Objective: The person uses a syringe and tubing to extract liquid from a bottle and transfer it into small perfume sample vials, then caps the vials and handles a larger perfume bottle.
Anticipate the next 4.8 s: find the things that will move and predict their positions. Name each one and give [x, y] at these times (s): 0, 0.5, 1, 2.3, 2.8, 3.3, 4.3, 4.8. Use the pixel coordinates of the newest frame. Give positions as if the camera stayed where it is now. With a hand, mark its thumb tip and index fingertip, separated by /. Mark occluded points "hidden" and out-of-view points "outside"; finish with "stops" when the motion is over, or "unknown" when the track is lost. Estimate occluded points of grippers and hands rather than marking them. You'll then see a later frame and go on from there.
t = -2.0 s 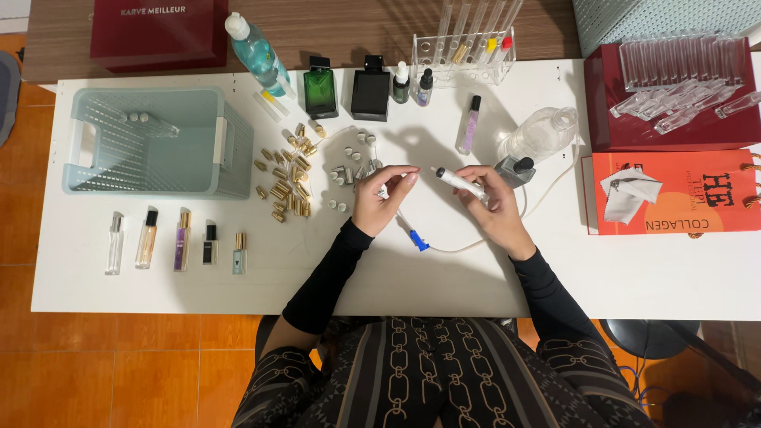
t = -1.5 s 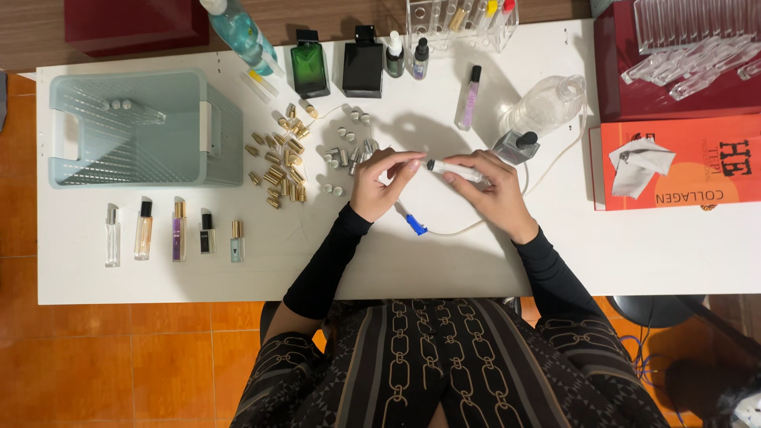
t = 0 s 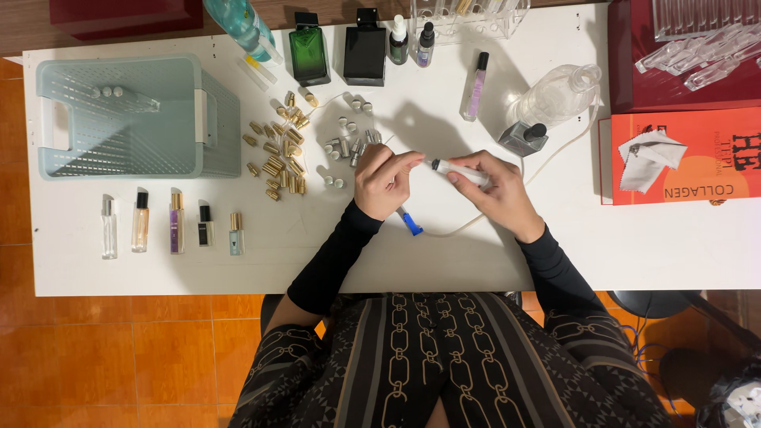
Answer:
plastic syringe with white plunger: [460, 174] [536, 148] [535, 149] [480, 167] [443, 178] [424, 183] [420, 187] [430, 173]
clear tubing with blue roller clamp: [411, 224] [421, 164] [426, 162] [396, 130] [352, 158] [355, 145] [357, 131] [357, 133]
left hand: [407, 157]/[419, 154] [412, 152]/[431, 168] [422, 158]/[429, 170] [441, 175]/[458, 147] [420, 164]/[450, 168] [394, 156]/[424, 171] [378, 135]/[408, 155] [389, 127]/[421, 143]
right hand: [452, 177]/[454, 164] [528, 147]/[537, 134] [527, 148]/[537, 135] [481, 178]/[494, 153] [454, 195]/[464, 195] [432, 213]/[437, 209] [439, 230]/[445, 229] [456, 218]/[460, 219]

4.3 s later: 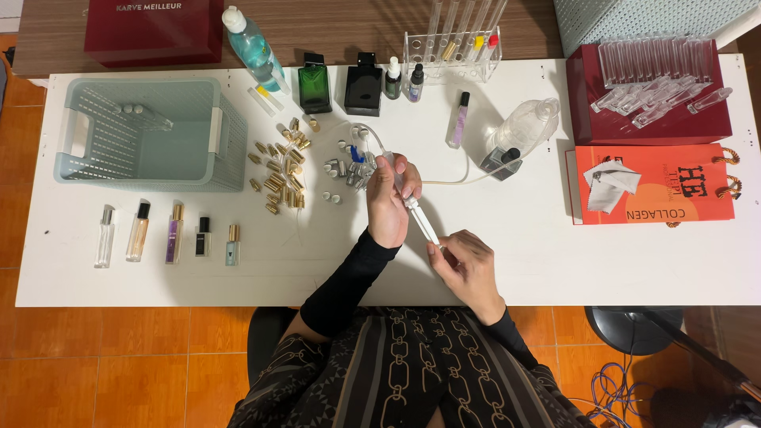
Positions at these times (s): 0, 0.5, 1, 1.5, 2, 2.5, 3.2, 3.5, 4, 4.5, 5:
plastic syringe with white plunger: [411, 204] [420, 193] [467, 156] [632, 75] [658, 88] [630, 97] [609, 111] [603, 123] [602, 130] [631, 145] [457, 196]
clear tubing with blue roller clamp: [357, 155] [357, 157] [387, 119] [432, 196] [444, 224] [444, 218] [434, 225] [427, 239] [424, 243] [431, 207] [407, 178]
left hand: [375, 157]/[401, 176] [385, 151]/[412, 166] [414, 122]/[452, 109] [455, 161]/[473, 140] [473, 143]/[482, 125] [482, 146]/[488, 129] [475, 149]/[480, 147] [473, 158]/[481, 162] [471, 167]/[479, 176] [440, 117]/[450, 126] [361, 94]/[378, 82]
right hand: [429, 245]/[434, 245] [444, 235]/[447, 236] [471, 188]/[506, 149] [651, 76]/[605, 66] [681, 95]/[641, 99] outside/[631, 143] [745, 100]/[619, 140] [748, 105]/[615, 152] [742, 104]/[612, 159] [680, 156]/[594, 153] [432, 196]/[427, 184]

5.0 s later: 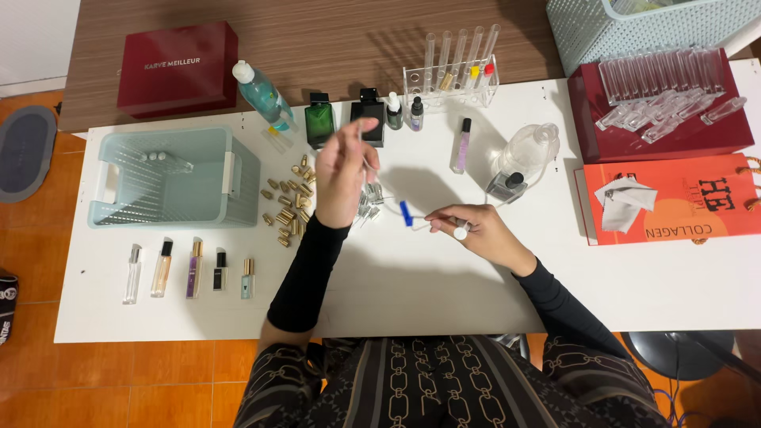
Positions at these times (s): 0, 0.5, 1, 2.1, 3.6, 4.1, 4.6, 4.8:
plastic syringe with white plunger: [459, 228] [440, 260] [451, 255] [460, 246] [683, 219] [755, 113] [760, 110] [750, 136]
clear tubing with blue roller clamp: [407, 214] [404, 235] [411, 221] [432, 238] [424, 219] [414, 223] [409, 240] [409, 240]
clear glass sample vial: [723, 109] [723, 109] [723, 109] [723, 109] [723, 109] [724, 112] [726, 113] [696, 118]
left hand: [355, 140]/[372, 126] [333, 171]/[347, 146] [402, 209]/[410, 199] [423, 232]/[435, 230] [426, 206]/[432, 207] [430, 206]/[436, 184] [436, 217]/[445, 203] [440, 221]/[444, 200]
right hand: [434, 229]/[428, 217] [419, 260]/[413, 247] [436, 251]/[423, 231] [432, 246]/[440, 244] [667, 194]/[664, 202] [719, 126]/[747, 120] [726, 124]/[730, 128] [710, 154]/[721, 154]

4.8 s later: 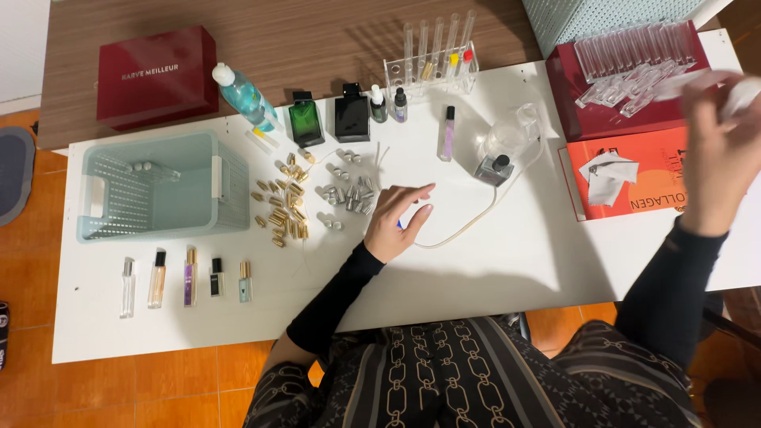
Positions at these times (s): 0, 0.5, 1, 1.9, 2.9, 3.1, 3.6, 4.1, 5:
plastic syringe with white plunger: [737, 97] [438, 208] [463, 187] [481, 189] [457, 197] [456, 198] [448, 196] [440, 198] [435, 197]
clear glass sample vial: [681, 83] [408, 203] [395, 193] [418, 206] [414, 211] stops
left hand: [428, 208]/[431, 187] [419, 205]/[414, 187] [411, 199]/[401, 184] [425, 216]/[423, 201] [426, 220]/[424, 206] stops
right hand: [698, 119]/[708, 118] [429, 213]/[420, 189] [444, 192]/[440, 182] [536, 162]/[503, 206] [489, 171]/[488, 185] [481, 176]/[482, 180] [471, 187]/[458, 185] [440, 204]/[439, 170] [434, 205]/[438, 177]

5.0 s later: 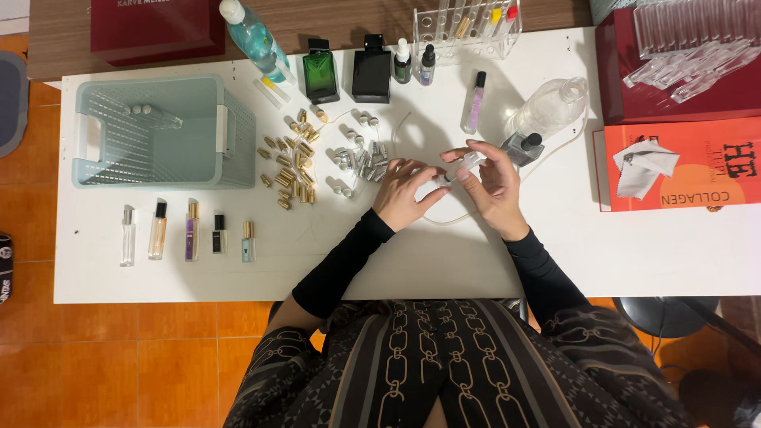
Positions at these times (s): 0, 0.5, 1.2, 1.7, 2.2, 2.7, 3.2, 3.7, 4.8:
plastic syringe with white plunger: [461, 166] [486, 157] [492, 155] [489, 158] [485, 157] [477, 162] [467, 159] [462, 169] [464, 171]
clear tubing with blue roller clamp: [423, 214] [423, 214] [407, 196] [429, 235] [431, 236] [432, 238] [430, 222] [428, 201] [422, 194]
left hand: [446, 190]/[440, 174] [443, 186]/[439, 168] [410, 132]/[404, 121] [420, 161]/[425, 153] [420, 163]/[429, 148] [422, 165]/[431, 151] [417, 157]/[419, 149] [419, 160]/[421, 152] [409, 161]/[422, 150]
right hand: [459, 175]/[468, 144] [482, 159]/[501, 134] [488, 158]/[508, 133] [484, 159]/[504, 136] [482, 160]/[504, 142] [473, 168]/[494, 147] [468, 168]/[470, 152] [453, 178]/[456, 159] [454, 179]/[458, 162]

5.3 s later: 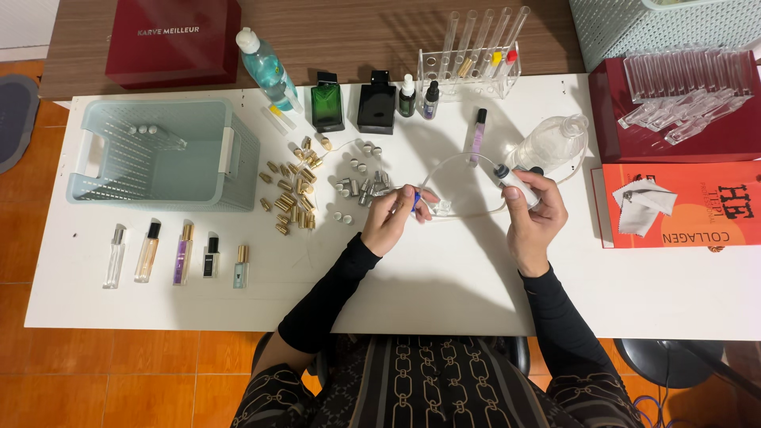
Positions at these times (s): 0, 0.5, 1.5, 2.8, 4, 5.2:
plastic syringe with white plunger: [517, 185] [518, 187] [488, 184] [438, 208] [447, 223] [597, 184]
clear tubing with blue roller clamp: [416, 199] [419, 195] [401, 180] [383, 175] [380, 179] [438, 197]
left hand: [410, 187]/[424, 212] [421, 198]/[435, 197] [437, 212]/[438, 181] [413, 174]/[438, 193] [400, 180]/[431, 189] [434, 217]/[436, 174]
right hand: [508, 187]/[515, 175] [511, 187]/[519, 174] [501, 199]/[502, 173] [452, 239]/[455, 239] [472, 265]/[479, 271] [584, 190]/[592, 152]

